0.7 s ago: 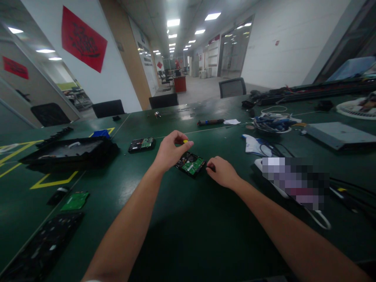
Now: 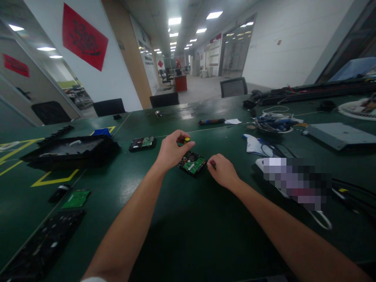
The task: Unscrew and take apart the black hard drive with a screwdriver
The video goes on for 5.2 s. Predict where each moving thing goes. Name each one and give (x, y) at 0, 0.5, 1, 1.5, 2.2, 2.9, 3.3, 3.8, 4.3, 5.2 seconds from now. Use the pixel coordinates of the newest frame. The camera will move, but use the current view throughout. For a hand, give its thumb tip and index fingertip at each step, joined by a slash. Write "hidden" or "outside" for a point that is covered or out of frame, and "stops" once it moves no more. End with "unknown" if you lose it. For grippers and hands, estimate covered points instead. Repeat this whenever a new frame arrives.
black and yellow screwdriver: (186, 141) (186, 140) (185, 141) (185, 141) (184, 140) (175, 136) (172, 138) (173, 139) stops
left hand: (193, 143)/(190, 139) (194, 143)/(191, 140) (194, 144)/(191, 140) (194, 144)/(191, 140) (192, 142)/(188, 139) (183, 139)/(180, 136) (179, 142)/(179, 138) (181, 143)/(180, 139) stops
right hand: (209, 163)/(208, 165) (194, 169)/(193, 169) (193, 168)/(192, 169) (192, 169)/(192, 171) (201, 164)/(199, 156) (197, 176)/(194, 160) (192, 175)/(189, 167) (192, 172)/(188, 165) stops

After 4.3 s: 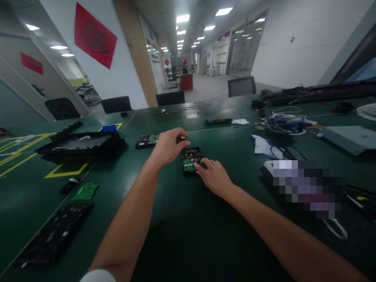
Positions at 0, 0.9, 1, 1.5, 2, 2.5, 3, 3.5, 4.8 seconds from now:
black and yellow screwdriver: (182, 139) (181, 139) (181, 139) (182, 139) (182, 139) (180, 140) (188, 145) (184, 146) (182, 146)

